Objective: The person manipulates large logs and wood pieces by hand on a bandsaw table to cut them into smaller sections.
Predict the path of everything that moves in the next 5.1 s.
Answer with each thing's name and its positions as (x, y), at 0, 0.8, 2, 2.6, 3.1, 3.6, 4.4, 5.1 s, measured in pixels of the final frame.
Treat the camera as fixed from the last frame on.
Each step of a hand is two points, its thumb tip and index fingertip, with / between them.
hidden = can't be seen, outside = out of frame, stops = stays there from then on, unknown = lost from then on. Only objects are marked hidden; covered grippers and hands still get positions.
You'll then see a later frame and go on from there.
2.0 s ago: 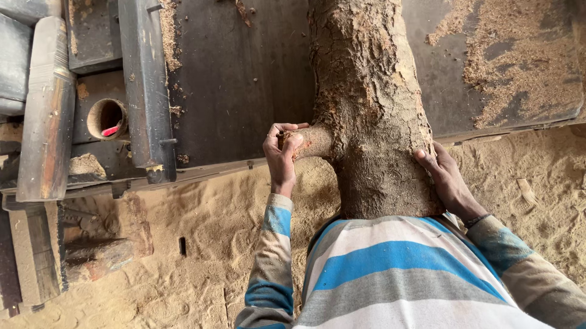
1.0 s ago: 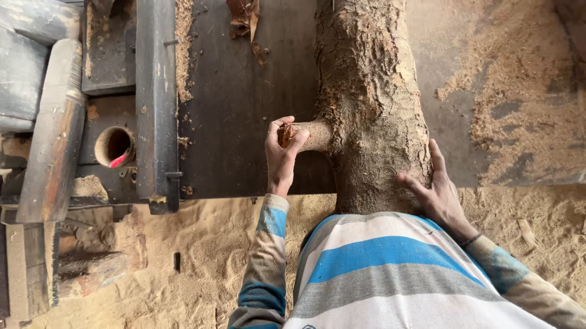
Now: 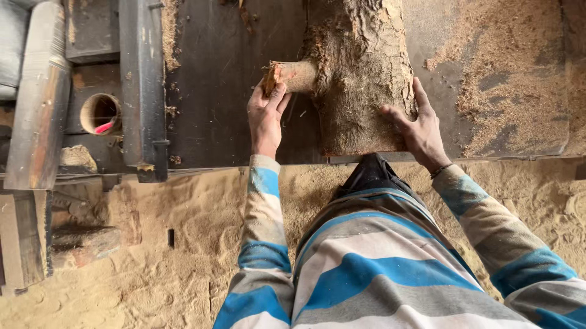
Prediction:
large bark-covered log: (359, 71) (357, 34) (357, 18) outside outside outside outside outside
left hand: (279, 87)/(277, 77) (281, 52)/(280, 50) outside outside outside outside (340, 140)/(340, 123) (377, 117)/(380, 110)
right hand: (387, 107)/(419, 77) (396, 64)/(394, 80) outside/(389, 22) outside outside outside (402, 113)/(399, 108) (532, 17)/(510, 31)

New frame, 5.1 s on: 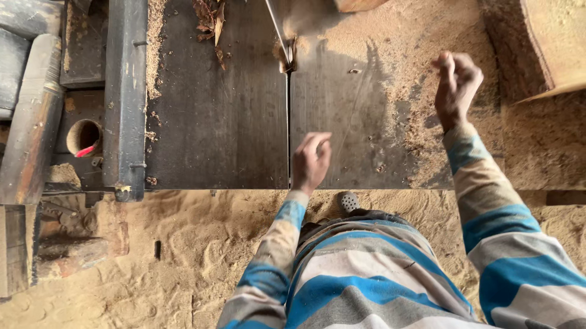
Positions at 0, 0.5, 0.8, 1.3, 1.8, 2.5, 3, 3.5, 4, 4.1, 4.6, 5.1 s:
large bark-covered log: (359, 5) (359, 5) (359, 5) (359, 5) (376, 71) (365, 174) (365, 179) (374, 173) (350, 168) (344, 168) (320, 168) (330, 155)
left hand: (325, 142)/(328, 136) (365, 88)/(351, 74) (371, 77)/(354, 65) (376, 55)/(353, 47) (389, 85)/(344, 75) (355, 270)/(323, 214) (328, 281)/(293, 250) (347, 305)/(292, 262) (310, 261)/(283, 243) (305, 262)/(288, 246) (283, 249)/(301, 241) (287, 239)/(302, 225)
right hand: (447, 55)/(437, 66) (448, 1)/(444, 5) outside outside (435, 34)/(436, 39) (392, 234)/(396, 213) (336, 225)/(322, 226) (346, 226)/(329, 228) (367, 229)/(351, 231) (371, 229)/(345, 228) (356, 235)/(330, 238) (360, 191)/(344, 189)

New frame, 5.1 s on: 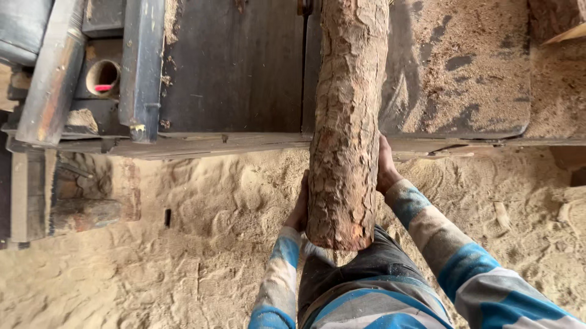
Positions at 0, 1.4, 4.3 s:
large bark-covered log: (348, 114) (300, 158) (368, 55)
left hand: (304, 172)/(318, 171) (358, 241)/(370, 234) (315, 115)/(300, 106)
right hand: (381, 131)/(363, 138) (365, 193)/(353, 170) outside

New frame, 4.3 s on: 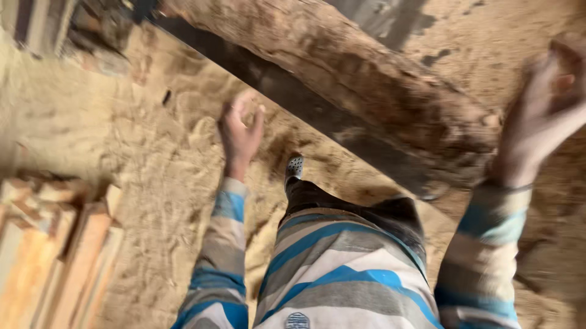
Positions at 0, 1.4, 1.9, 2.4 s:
large bark-covered log: (343, 73) (327, 32) (334, 18) (343, 64)
left hand: (262, 107)/(252, 92) (226, 37)/outside (233, 20)/outside (238, 66)/(208, 12)
right hand: (540, 51)/(561, 28) (439, 64)/(469, 48) unknown

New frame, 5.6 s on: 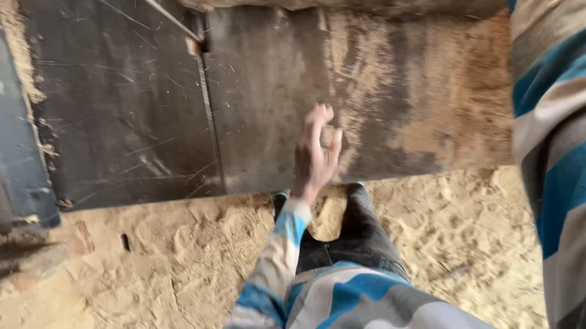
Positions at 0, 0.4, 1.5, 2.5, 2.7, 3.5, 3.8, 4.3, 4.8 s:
large bark-covered log: (357, 5) (372, 72) (271, 210) (272, 207) (272, 206) (264, 184) (261, 178) (261, 159) (252, 138)
left hand: (337, 130)/(327, 110) (365, 111)/(326, 94) (264, 277)/(258, 237) (267, 253)/(257, 218) (267, 249)/(256, 215) (257, 232)/(252, 198) (255, 223)/(247, 192) (257, 202)/(243, 175) (239, 175)/(236, 149)
right hand: (445, 29)/outside (427, 60)/(407, 37) (285, 268)/(305, 213) (288, 271)/(308, 216) (287, 272)/(307, 212) (277, 252)/(300, 193) (276, 241)/(299, 184) (273, 218)/(296, 164) (265, 182)/(287, 132)

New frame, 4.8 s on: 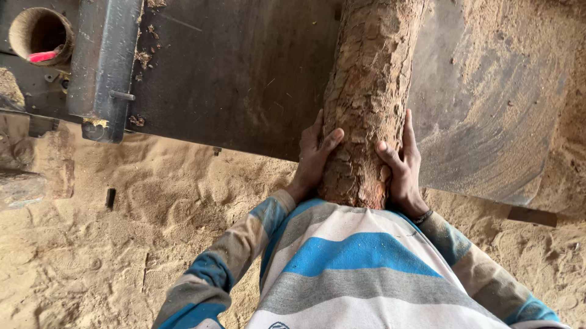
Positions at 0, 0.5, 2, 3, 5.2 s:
large bark-covered log: (371, 99) (365, 69) (366, 44) outside hidden
left hand: (339, 132)/(325, 110) (338, 78)/(341, 65) (362, 73)/(334, 34) (388, 0)/(395, 17) (366, 103)/(358, 93)
right hand: (381, 146)/(409, 108) (384, 88)/(411, 49) (387, 14)/outside outside unknown

